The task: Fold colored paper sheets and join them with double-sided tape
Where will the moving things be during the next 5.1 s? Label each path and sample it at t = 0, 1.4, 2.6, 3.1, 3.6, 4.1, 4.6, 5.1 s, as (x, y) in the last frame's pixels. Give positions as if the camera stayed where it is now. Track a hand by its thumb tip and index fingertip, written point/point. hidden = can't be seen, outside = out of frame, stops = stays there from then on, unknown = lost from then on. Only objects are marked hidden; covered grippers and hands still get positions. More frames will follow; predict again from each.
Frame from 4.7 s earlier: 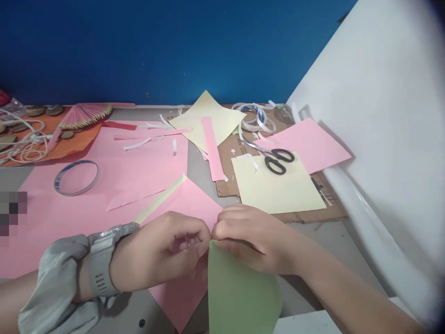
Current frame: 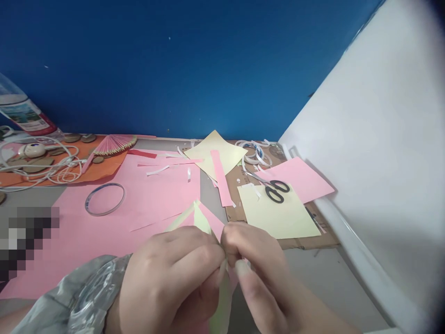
light green paper sheet: (220, 292) (213, 279) (214, 229) (225, 221) (212, 203) (197, 251) stops
left hand: (206, 261)/(216, 286) (214, 237)/(219, 256) (212, 241)/(215, 267) (201, 230)/(206, 257) unknown
right hand: (231, 260)/(247, 276) (224, 237)/(233, 255) (227, 243)/(230, 264) (246, 232)/(245, 256) (254, 224)/(249, 241) (244, 226)/(242, 238) (231, 233)/(234, 237) (231, 230)/(236, 238)

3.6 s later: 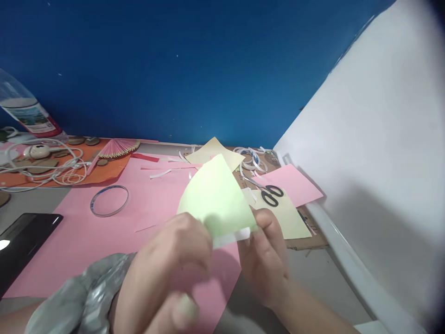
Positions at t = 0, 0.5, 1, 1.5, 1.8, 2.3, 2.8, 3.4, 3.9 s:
light green paper sheet: (216, 204) (198, 251) (196, 252) (197, 252) (196, 252) stops
right hand: (253, 222)/(248, 237) (243, 226)/(240, 239) (230, 234)/(233, 238) (230, 231)/(235, 238) (230, 231)/(233, 237) (230, 231)/(233, 238) (232, 225)/(233, 235) (228, 229)/(232, 235) (228, 237)/(233, 231)

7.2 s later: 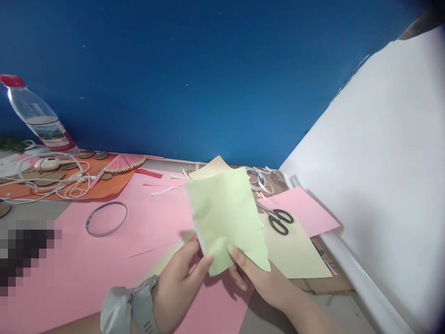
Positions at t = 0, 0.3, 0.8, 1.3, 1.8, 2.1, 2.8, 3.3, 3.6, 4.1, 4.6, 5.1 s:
light green paper sheet: (227, 219) (249, 209) (231, 213) (210, 210) (214, 210) (202, 201) (194, 185) (195, 174) (210, 189) (218, 188) (182, 169) (195, 187)
black-handled scissors: (273, 215) (273, 215) (273, 215) (273, 215) (273, 217) (277, 218) (277, 196) (246, 221) (241, 233) (244, 238) (210, 248) (206, 247)
left hand: (214, 250)/(217, 254) (206, 241)/(212, 256) (215, 257)/(214, 285) (203, 240)/(201, 268) (208, 243)/(207, 264) (198, 235)/(204, 255) (190, 211)/(186, 228) (186, 211)/(185, 227) (200, 226)/(196, 243) (201, 226)/(200, 243) (184, 215)/(188, 229) (190, 224)/(195, 235)
right hand: (234, 244)/(246, 286) (238, 239)/(248, 272) (235, 241)/(245, 280) (252, 224)/(246, 244) (283, 224)/(282, 222) (290, 227)/(289, 224) (270, 208)/(281, 196) (237, 222)/(225, 218) (215, 226)/(223, 246) (218, 229)/(215, 235) (200, 265)/(187, 255) (203, 264)/(207, 267)

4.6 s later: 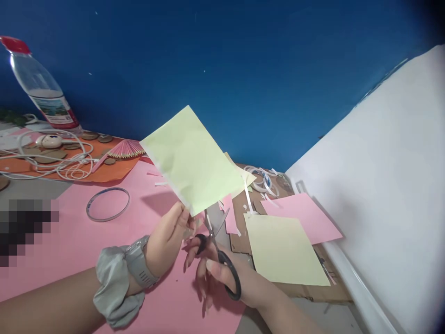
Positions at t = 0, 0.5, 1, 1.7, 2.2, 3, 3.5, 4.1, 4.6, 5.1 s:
light green paper sheet: (192, 161) (203, 181) (195, 197) stops
black-handled scissors: (216, 246) (210, 244) (210, 245) (209, 239) stops
left hand: (190, 209)/(192, 223) (195, 219)/(199, 230) (198, 219)/(194, 237) stops
right hand: (206, 262)/(190, 249) (208, 261)/(210, 264) (208, 256)/(206, 263) (214, 248)/(218, 265) (210, 251)/(213, 264) (212, 244)/(214, 267) (212, 247)/(208, 266) (217, 255)/(206, 271) (215, 249)/(207, 268) (212, 250)/(205, 267)

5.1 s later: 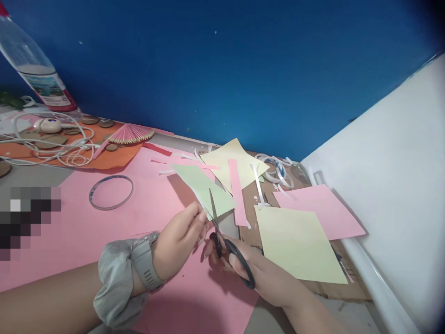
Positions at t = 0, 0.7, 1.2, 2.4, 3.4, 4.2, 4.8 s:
left hand: (207, 209)/(204, 228) (205, 209)/(203, 228) (204, 209)/(201, 227) (204, 206)/(205, 224) (197, 196)/(195, 218) stops
right hand: (224, 248)/(214, 263) (223, 243)/(224, 263) (221, 243)/(219, 263) (219, 243)/(216, 258) (217, 241)/(220, 263) (214, 241)/(221, 262) (216, 244)/(214, 255)

